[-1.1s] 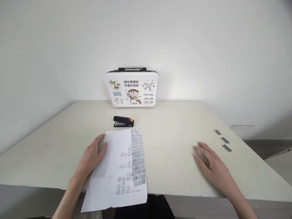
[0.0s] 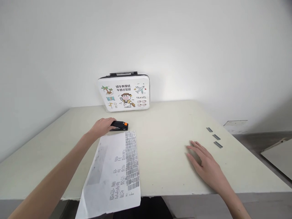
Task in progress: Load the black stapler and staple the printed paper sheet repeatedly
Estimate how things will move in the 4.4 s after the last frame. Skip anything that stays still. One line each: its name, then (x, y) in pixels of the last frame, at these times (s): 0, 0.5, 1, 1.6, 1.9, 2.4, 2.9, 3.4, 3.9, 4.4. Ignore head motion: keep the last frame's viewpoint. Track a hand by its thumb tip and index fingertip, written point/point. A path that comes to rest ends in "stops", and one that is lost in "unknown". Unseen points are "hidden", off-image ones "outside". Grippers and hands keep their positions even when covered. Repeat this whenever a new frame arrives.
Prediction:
black stapler with orange button: (119, 125) (147, 139) (173, 157) (174, 160) stops
printed paper sheets: (114, 171) (114, 171) (114, 171) (113, 171) (107, 165) (107, 163) (109, 162) stops
long staple strip: hidden (117, 123) (117, 123) (117, 123) (117, 123) (117, 123) (117, 123) (117, 123) (117, 122) (126, 125)
left hand: (116, 125)/(115, 124) (143, 139)/(141, 135) (170, 161)/(166, 154) (138, 166)/(134, 144) (128, 164)/(129, 144) (131, 162)/(132, 143) (164, 167)/(163, 159) (140, 147)/(140, 141) (121, 122)/(119, 120) (132, 124)/(131, 122)
right hand: (188, 156)/(187, 148) (188, 156)/(186, 148) (189, 156)/(187, 147) (189, 156)/(187, 148) (190, 155)/(186, 147) (191, 153)/(181, 150) (188, 154)/(179, 150) (181, 163)/(178, 154) stops

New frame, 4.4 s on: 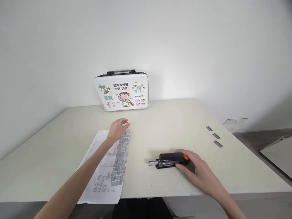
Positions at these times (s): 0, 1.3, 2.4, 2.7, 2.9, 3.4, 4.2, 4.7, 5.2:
black stapler with orange button: (173, 160) (173, 160) (173, 160) (173, 160) (174, 160) (174, 161) (175, 161) (179, 164) (180, 165)
printed paper sheets: (105, 164) (105, 164) (105, 164) (105, 164) (105, 164) (105, 164) (116, 167) (135, 161) (138, 161)
long staple strip: (123, 125) (149, 158) (154, 162) hidden hidden hidden hidden hidden hidden
left hand: (130, 124)/(129, 122) (153, 159)/(155, 156) (153, 167)/(153, 160) (152, 165)/(153, 164) (159, 164)/(158, 154) (158, 163)/(153, 157) (118, 197)/(136, 182) (132, 193)/(159, 178) (139, 192)/(166, 178)
right hand: (178, 163)/(176, 154) (179, 164)/(177, 154) (179, 163)/(176, 154) (182, 161)/(178, 154) (182, 162)/(178, 156) (182, 163)/(178, 158) (182, 163)/(179, 157) (184, 166)/(181, 158) (184, 160)/(178, 154)

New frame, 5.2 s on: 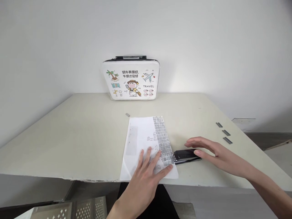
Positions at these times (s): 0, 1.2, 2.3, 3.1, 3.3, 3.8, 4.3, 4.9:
black stapler with orange button: (187, 156) (184, 155) (184, 155) (183, 156) (183, 156) (193, 155) (191, 157) (225, 166)
printed paper sheets: (148, 148) (156, 145) (155, 145) (155, 145) (155, 146) (156, 145) (154, 146) (164, 146)
left hand: (146, 177)/(174, 166) (180, 184)/(186, 167) (181, 184)/(186, 166) (182, 184)/(187, 166) (183, 184)/(187, 165) (183, 184)/(186, 167) (178, 184)/(185, 167) (153, 170)/(157, 148)
right hand: (194, 151)/(186, 145) (173, 142)/(168, 141) (173, 141)/(168, 141) (172, 141)/(168, 141) (172, 142)/(168, 141) (170, 146)/(165, 138) (186, 162)/(181, 155) (221, 167)/(220, 162)

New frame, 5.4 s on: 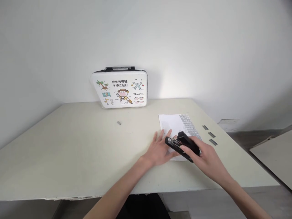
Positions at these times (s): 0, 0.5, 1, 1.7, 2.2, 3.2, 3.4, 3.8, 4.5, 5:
black stapler with orange button: (183, 146) (145, 135) (145, 134) (146, 134) (146, 131) (145, 128) (149, 127) (149, 128) (133, 120) (119, 120)
left hand: (179, 153)/(176, 136) (131, 126)/(134, 128) (131, 127)/(133, 129) (124, 127)/(127, 127) (123, 124)/(126, 126) (127, 127)/(131, 125) (132, 131)/(134, 123) (132, 131)/(133, 130) (134, 139)/(132, 139) (132, 134)/(129, 135)
right hand: (182, 145)/(183, 147) (144, 136)/(145, 135) (147, 129)/(144, 131) (154, 125)/(151, 128) (147, 134)/(147, 131) (152, 132)/(144, 131) (153, 130)/(148, 128) (150, 130)/(149, 127) (133, 122)/(133, 117) (121, 120)/(119, 115)

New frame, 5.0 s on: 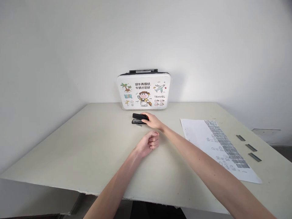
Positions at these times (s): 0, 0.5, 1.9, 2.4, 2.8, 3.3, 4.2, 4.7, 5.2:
printed paper sheets: (214, 148) (214, 148) (214, 148) (214, 148) (214, 148) (214, 148) (213, 145) (197, 152) (171, 164)
long staple strip: hidden (152, 136) hidden (240, 141) stops
left hand: (157, 135)/(154, 136) (147, 125)/(156, 127) (155, 127)/(159, 131) (157, 130)/(158, 131) (157, 130)/(159, 131) (157, 130)/(158, 131) (157, 130)/(158, 131) (157, 128)/(158, 130) (159, 132)/(159, 132)
right hand: (143, 119)/(141, 115) (150, 136)/(151, 135) (218, 142)/(214, 138) (178, 170)/(175, 174) (177, 170)/(174, 176) (176, 169)/(173, 174) (210, 150)/(206, 138) (196, 160)/(194, 143) (167, 172)/(166, 151)

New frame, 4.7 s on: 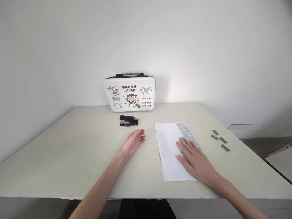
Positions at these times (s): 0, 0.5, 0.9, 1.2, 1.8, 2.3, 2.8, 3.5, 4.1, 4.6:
printed paper sheets: (180, 150) (156, 163) (142, 162) (131, 164) (129, 162) stops
left hand: (143, 130)/(144, 132) (145, 134)/(145, 134) (140, 144)/(141, 138) (129, 146)/(129, 138) (126, 144)/(125, 137) (125, 144)/(124, 137) (123, 141)/(122, 136) (119, 139)/(119, 136) (121, 132)/(121, 128) (128, 119)/(129, 118)
right hand: (178, 157)/(177, 142) (151, 171)/(151, 152) (136, 170)/(140, 151) (135, 172)/(135, 155) (190, 157)/(185, 156) (190, 157)/(184, 157) stops

